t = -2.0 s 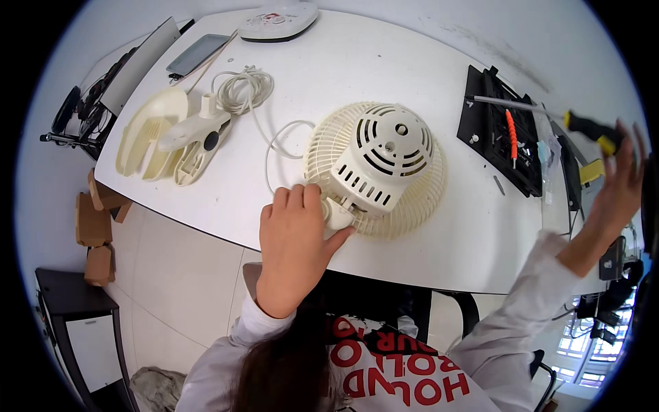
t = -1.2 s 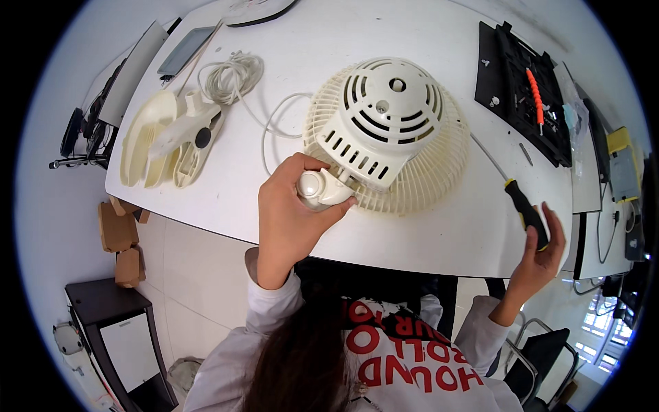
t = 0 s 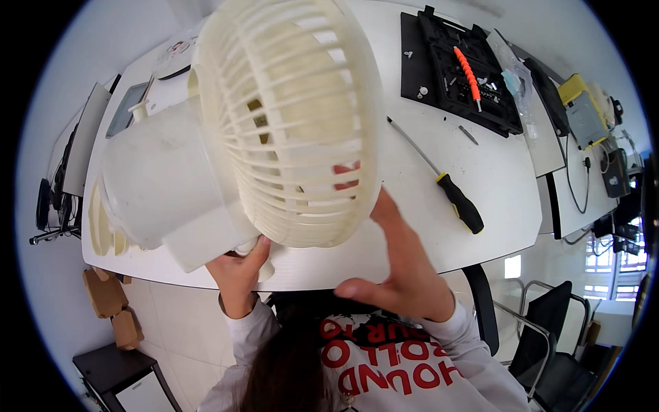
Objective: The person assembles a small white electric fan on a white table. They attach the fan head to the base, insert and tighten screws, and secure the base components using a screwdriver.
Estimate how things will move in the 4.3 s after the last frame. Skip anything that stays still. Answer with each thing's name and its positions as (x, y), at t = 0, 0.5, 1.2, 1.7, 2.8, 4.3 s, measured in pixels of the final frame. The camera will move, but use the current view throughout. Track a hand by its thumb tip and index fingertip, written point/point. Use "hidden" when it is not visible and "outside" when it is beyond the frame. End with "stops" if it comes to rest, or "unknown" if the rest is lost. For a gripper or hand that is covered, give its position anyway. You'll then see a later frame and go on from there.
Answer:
white fan head with grille: (237, 144) (239, 142) (262, 141) (284, 137) (224, 143) (213, 148)
left hand: (265, 233)/(230, 203) (264, 234)/(219, 205) (285, 227)/(252, 201) (292, 227)/(262, 201) (202, 227)/(225, 199) (199, 243)/(227, 209)
right hand: (332, 287)/(357, 172) (296, 243)/(287, 177) (317, 239)/(304, 213) (335, 226)/(325, 199) (443, 98)/(440, 82) (449, 79)/(447, 71)

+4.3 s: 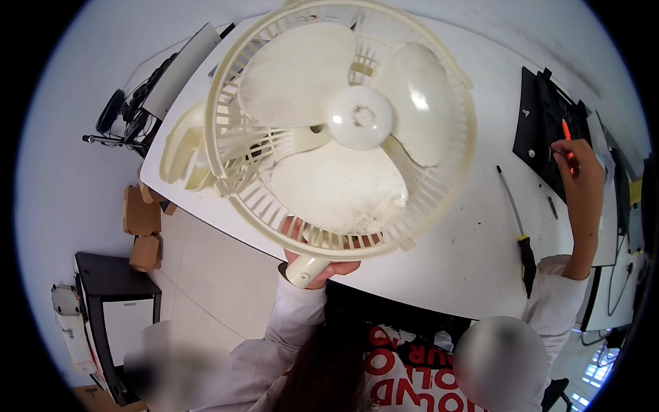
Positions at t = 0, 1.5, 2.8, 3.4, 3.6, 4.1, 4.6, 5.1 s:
white fan head with grille: (340, 129) (300, 140) (331, 135) (375, 144) (380, 145) (385, 150) (385, 148) (438, 164)
small metal screw: (554, 151) (498, 195) (499, 223) (471, 219) (475, 211) (472, 177) (496, 173) (594, 250)
left hand: (288, 211)/(333, 191) (267, 213)/(305, 193) (337, 235)/(352, 200) (369, 246)/(369, 192) (370, 246)/(370, 191) (371, 249)/(371, 189) (369, 250)/(371, 192) (409, 251)/(398, 204)
right hand: (560, 155)/(561, 147) (507, 202)/(507, 193) (506, 224)/(506, 217) (470, 228)/(474, 214) (472, 219)/(479, 204) (472, 186)/(482, 172) (492, 181)/(504, 167) (600, 253)/(607, 240)

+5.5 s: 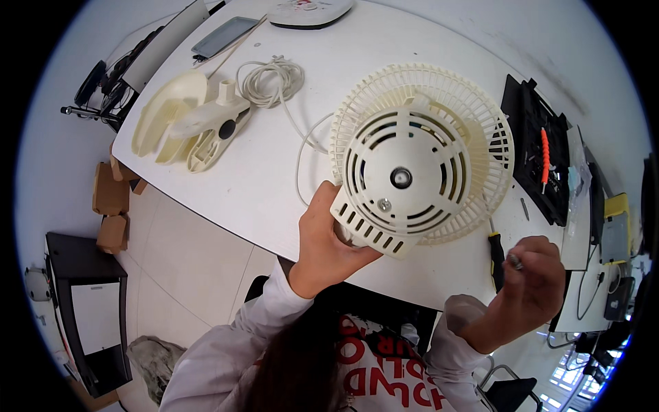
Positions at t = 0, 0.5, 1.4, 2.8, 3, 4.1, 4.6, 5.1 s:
white fan head with grille: (417, 160) (430, 170) (435, 175) (434, 169) (441, 171) (414, 166) (420, 173) (414, 177)
small metal screw: (517, 264) (476, 261) (490, 260) (473, 227) (480, 228) hidden hidden hidden
left hand: (394, 238)/(366, 187) (387, 237)/(370, 193) (387, 240)/(376, 194) (388, 235)/(373, 188) (389, 239)/(379, 190) (397, 228)/(380, 183) (408, 223)/(385, 176) (329, 187)/(336, 174)
right hand: (496, 266)/(522, 254) (450, 268)/(487, 257) (469, 266)/(501, 261) (472, 239)/(496, 222) (481, 241)/(503, 226) (513, 143)/(517, 141) (524, 167)/(527, 152) (410, 279)/(407, 244)

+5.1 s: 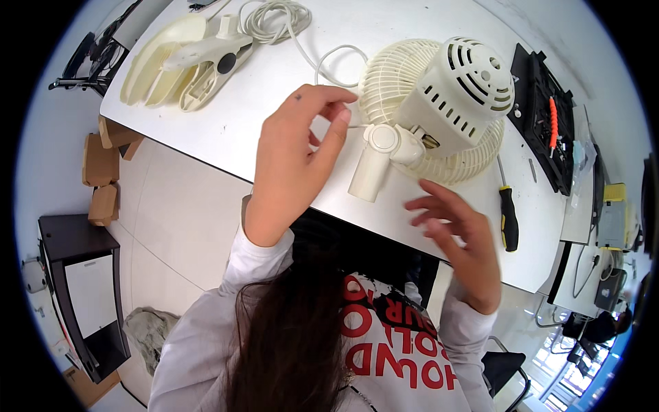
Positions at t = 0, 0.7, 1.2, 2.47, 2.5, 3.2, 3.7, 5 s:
white fan head with grille: (438, 108) (443, 113) (474, 120) (484, 96) (485, 94) (470, 56) (446, 94) (434, 103)
left hand: (344, 113)/(351, 101) (416, 206)/(393, 135) (419, 191)/(423, 131) (406, 160)/(412, 138) (408, 161)/(414, 140) (340, 120)/(349, 105) (356, 121)/(379, 151) (381, 163)/(377, 116)
right hand: (428, 223)/(424, 185) (422, 171)/(404, 150) (458, 159)/(429, 141) (520, 158)/(480, 155) (515, 148)/(479, 143) (476, 78)/(412, 48) (399, 137)/(360, 148) (494, 150)/(494, 134)

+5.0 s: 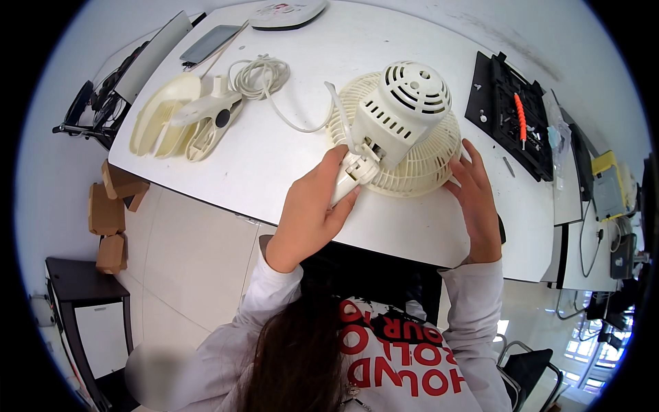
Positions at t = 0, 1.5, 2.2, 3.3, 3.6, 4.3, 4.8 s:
white fan head with grille: (395, 129) (409, 108) (417, 101) (363, 24) (376, 25) (403, 17) (375, 30)
white fan clamp base: (210, 115) (210, 115) (210, 115) (210, 115) (210, 115) (212, 119) (223, 145)
left hand: (357, 188)/(347, 149) (334, 198)/(323, 156) (357, 187)/(349, 157) (318, 114)/(322, 101) (324, 109)/(320, 107) (189, 133)/(201, 104) (198, 143)/(194, 128)
right hand: (458, 157)/(460, 143) (519, 72)/(493, 69) (511, 46)/(487, 56) outside outside outside outside

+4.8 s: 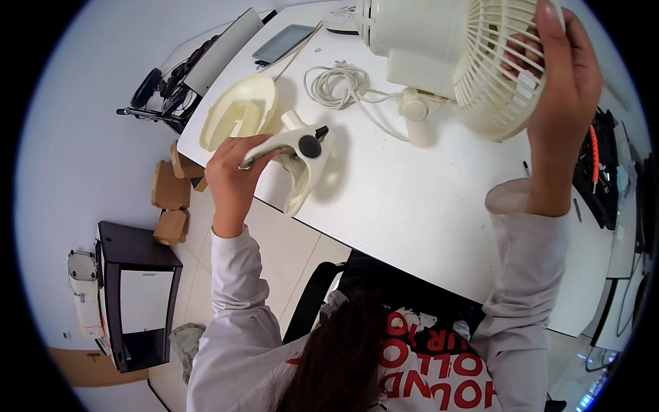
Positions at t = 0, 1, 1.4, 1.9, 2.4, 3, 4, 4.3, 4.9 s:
white fan head with grille: (463, 57) (397, 91) (389, 96) (379, 87) (393, 75) stops
white fan clamp base: (299, 154) (330, 167) (343, 192) (379, 236) (460, 218) (469, 181) (463, 187) (461, 195) (468, 217)
white-headed thumb screw: hidden hidden (561, 116) (561, 116) (561, 116) (561, 116) (557, 109) (559, 91) (566, 98)
left hand: (273, 150)/(269, 135) (293, 159)/(278, 147) (318, 182)/(306, 171) (361, 221)/(359, 201) (435, 215)/(444, 188) (437, 179)/(446, 158) (431, 197)/(462, 178) (437, 212)/(462, 197) (446, 240)/(468, 226)
right hand: (551, 11)/(528, 13) (428, 17)/(417, 18) (347, 27)/(368, 29) (347, 33)/(365, 23) (619, 97)/(614, 89) (563, 121)/(560, 107) (560, 113)/(559, 109) (560, 94)/(557, 91) (580, 105)/(571, 102)

